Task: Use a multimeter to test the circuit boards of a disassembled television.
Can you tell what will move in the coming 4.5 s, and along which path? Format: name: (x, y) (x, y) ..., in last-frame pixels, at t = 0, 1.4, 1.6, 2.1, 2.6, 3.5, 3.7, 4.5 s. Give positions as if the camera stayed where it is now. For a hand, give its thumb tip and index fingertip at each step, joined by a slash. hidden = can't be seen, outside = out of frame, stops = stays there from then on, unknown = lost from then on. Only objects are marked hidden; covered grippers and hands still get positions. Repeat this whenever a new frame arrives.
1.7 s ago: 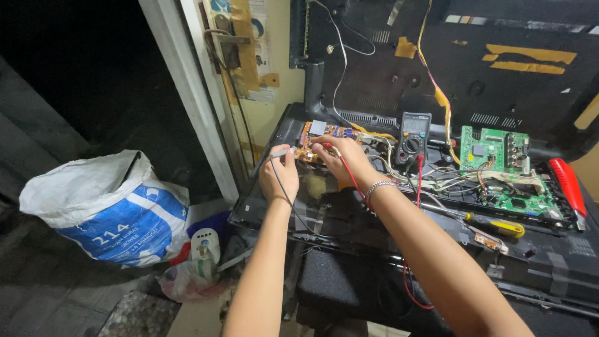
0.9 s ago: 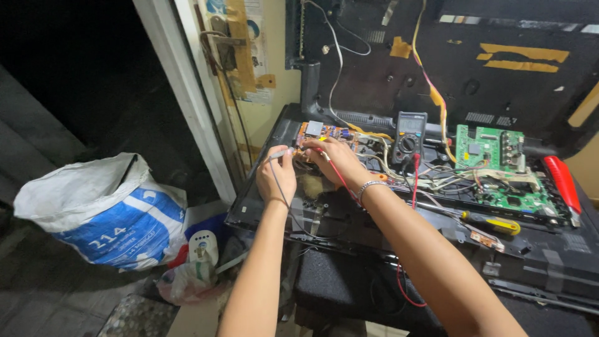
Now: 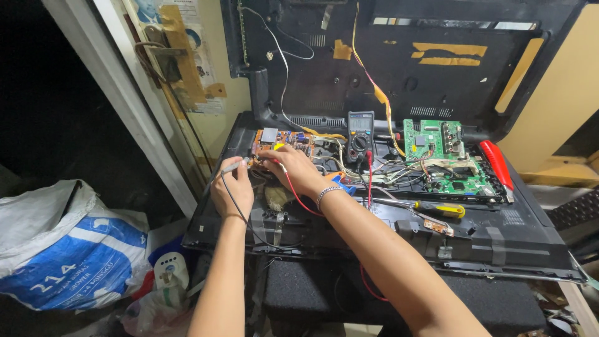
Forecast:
grey multimeter probe with red lead: (269, 160) (269, 163) (269, 163) (269, 164) (270, 164) (277, 159) (264, 163) (266, 188)
right hand: (268, 164)/(258, 156) (267, 166)/(260, 158) (268, 166)/(261, 158) (267, 167)/(261, 158) (267, 167)/(261, 159) (278, 158)/(269, 140) (273, 158)/(266, 145) (270, 187)/(262, 187)

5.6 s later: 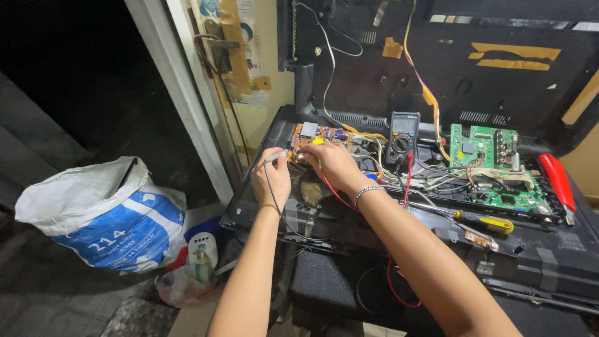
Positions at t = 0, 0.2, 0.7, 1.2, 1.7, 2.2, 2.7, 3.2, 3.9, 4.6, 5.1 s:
grey multimeter probe with red lead: (310, 155) (307, 157) (307, 159) (307, 158) (315, 152) (368, 135) (364, 145) stops
right hand: (308, 157)/(304, 153) (309, 159)/(304, 154) (306, 160)/(302, 154) (307, 160)/(302, 153) (311, 143)/(301, 136) (359, 135)/(355, 130) (358, 143)/(357, 141) (360, 143)/(358, 142) (361, 141)/(359, 141) (360, 141)/(357, 135) (358, 144)/(356, 142)

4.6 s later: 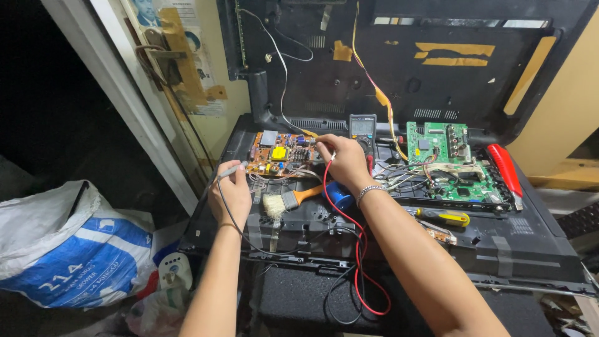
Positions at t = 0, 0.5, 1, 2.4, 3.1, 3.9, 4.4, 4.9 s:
grey multimeter probe with red lead: (326, 148) (326, 150) (326, 150) (325, 149) (312, 154) (313, 144) stops
right hand: (319, 146)/(316, 141) (317, 149)/(315, 147) (318, 148)/(315, 147) (317, 148)/(315, 145) (305, 155)/(298, 148) (305, 160)/(300, 153) (307, 159)/(311, 159) (306, 163)/(311, 159)

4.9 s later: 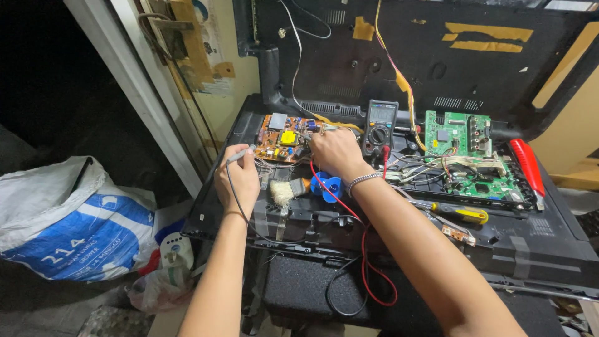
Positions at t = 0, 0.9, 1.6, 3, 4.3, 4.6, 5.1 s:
grey multimeter probe with black lead: (240, 154) (239, 155) (278, 150) (314, 127) (317, 122) stops
grey multimeter probe with red lead: (328, 129) (330, 130) (316, 119) (326, 95) (330, 92) stops
left hand: (248, 153)/(248, 149) (250, 153)/(248, 149) (286, 149)/(291, 141) (300, 127)/(293, 129) (303, 119)/(298, 122) (304, 120)/(299, 123) (296, 105)/(288, 106)
right hand: (316, 149)/(322, 144) (318, 144)/(322, 142) (329, 133)/(323, 118) (330, 117)/(323, 113) (333, 115)/(327, 109) stops

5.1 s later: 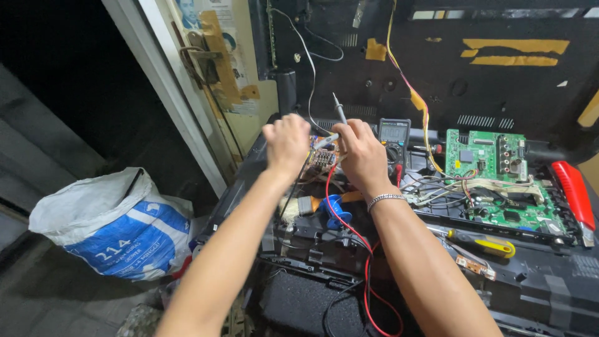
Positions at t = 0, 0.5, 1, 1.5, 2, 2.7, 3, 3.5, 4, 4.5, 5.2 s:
grey multimeter probe with black lead: (326, 141) (328, 142) (322, 148) (264, 148) (265, 161) (266, 165) stops
grey multimeter probe with red lead: (340, 110) (339, 114) (330, 118) (322, 122) (317, 159) (331, 155) (330, 157) (331, 156) (336, 147) (338, 147) (334, 152)
left hand: (308, 124)/(301, 125) (162, 187)/(154, 194) (216, 149)/(206, 127) (283, 137)/(288, 134) (275, 155)/(278, 158) (281, 159)/(282, 158) (282, 159)/(282, 159) (279, 159)/(279, 160) stops
right hand: (342, 134)/(335, 128) (338, 136)/(334, 130) (334, 142)/(326, 134) (321, 146)/(315, 136) (316, 164)/(312, 157) (331, 154)/(328, 151) (328, 158)/(326, 154) (330, 160)/(326, 156) (329, 159)/(329, 159) (330, 157)/(332, 158) (328, 160)/(329, 164)

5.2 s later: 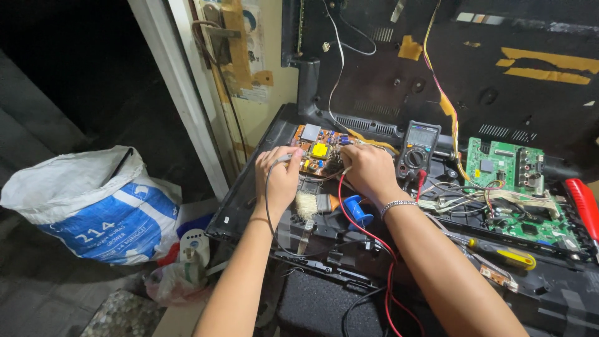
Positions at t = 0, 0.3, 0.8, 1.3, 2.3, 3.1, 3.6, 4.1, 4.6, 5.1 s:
grey multimeter probe with red lead: (354, 147) (353, 147) (358, 143) (358, 144) (359, 142) (354, 144) (361, 118) stops
left hand: (302, 151)/(299, 155) (301, 149)/(298, 155) (299, 149)/(297, 155) (301, 150)/(299, 156) (301, 151)/(298, 156) (306, 150)/(303, 152) (332, 149)/(326, 149) (333, 140)/(333, 146) (329, 142)/(328, 146) (331, 136)/(330, 143)
right hand: (346, 154)/(347, 159) (345, 157)/(346, 155) (347, 154)/(353, 156) (345, 154)/(353, 158) (347, 149)/(351, 150) (348, 149)/(352, 149) (364, 131)/(366, 121) stops

